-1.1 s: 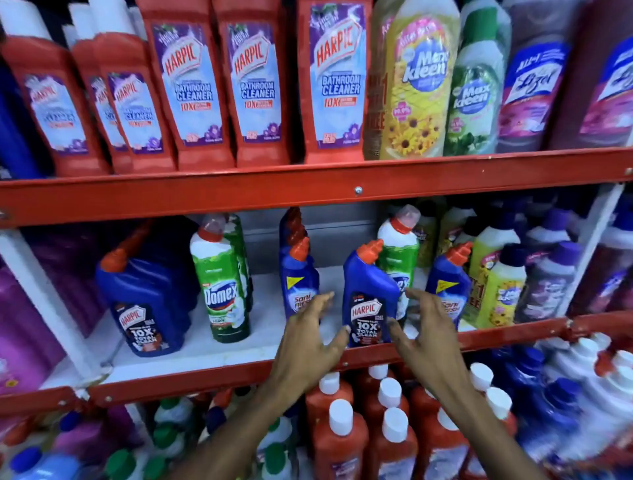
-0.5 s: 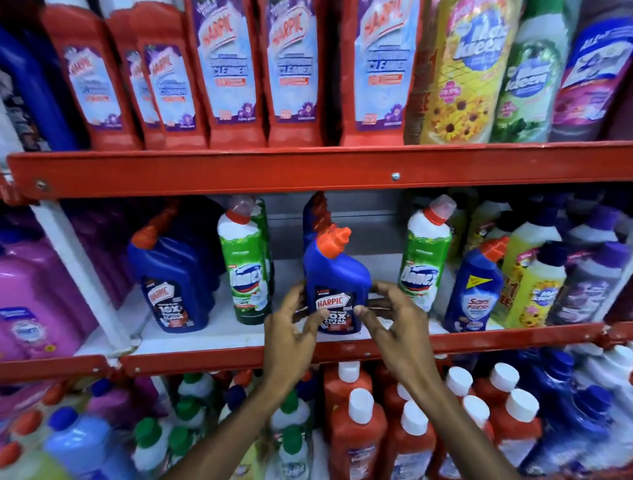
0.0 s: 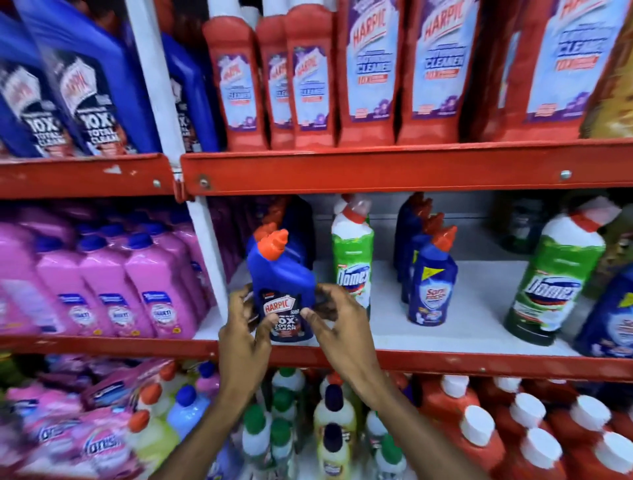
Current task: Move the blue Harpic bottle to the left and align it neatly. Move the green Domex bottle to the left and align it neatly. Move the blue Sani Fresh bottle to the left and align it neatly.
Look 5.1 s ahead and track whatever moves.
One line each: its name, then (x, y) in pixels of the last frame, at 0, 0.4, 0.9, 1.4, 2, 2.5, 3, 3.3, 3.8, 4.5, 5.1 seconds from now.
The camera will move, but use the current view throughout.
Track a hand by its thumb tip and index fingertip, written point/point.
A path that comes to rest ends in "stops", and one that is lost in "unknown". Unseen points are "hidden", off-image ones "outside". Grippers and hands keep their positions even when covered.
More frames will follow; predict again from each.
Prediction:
blue Harpic bottle with orange cap: (282, 290) (268, 299) stops
green Domex bottle: (556, 275) (556, 275) (556, 275) (556, 275) (547, 280) (403, 274) (352, 278) stops
blue Sani Fresh bottle: (613, 322) (613, 322) (613, 322) (613, 322) (613, 322) (613, 322) (613, 322) (613, 322) (613, 322) (602, 303) (446, 297)
left hand: (276, 311)/(261, 285) (259, 317)/(245, 287) (375, 339)/(372, 292) (516, 330)/(508, 284) (525, 318)/(518, 288) (393, 315)/(383, 284) (345, 323)/(336, 289) (352, 323)/(331, 290) (519, 358)/(519, 314) (589, 321)/(579, 304) (434, 319)/(430, 303)
right hand: (305, 309)/(311, 289) (287, 312)/(295, 291) (434, 335)/(438, 281) (553, 339)/(583, 302) (559, 322)/(559, 297) (422, 315)/(420, 285) (371, 317)/(366, 293) (400, 330)/(403, 296) (589, 374)/(593, 325) (617, 341)/(620, 315) (459, 329)/(459, 306)

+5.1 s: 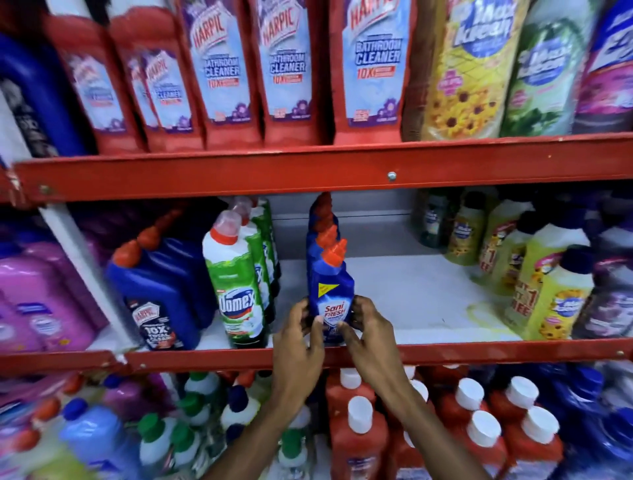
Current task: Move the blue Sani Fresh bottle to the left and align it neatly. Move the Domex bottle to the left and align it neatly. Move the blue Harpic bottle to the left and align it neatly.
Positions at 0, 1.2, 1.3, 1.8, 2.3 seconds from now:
left hand: (317, 316)/(315, 300) (268, 330)/(272, 305) (224, 340)/(231, 318) (220, 298)/(250, 296) (193, 327)/(196, 300)
right hand: (343, 324)/(344, 301) (351, 316)/(339, 299) (305, 326)/(291, 314) (257, 297)/(250, 302) (262, 314)/(259, 296)

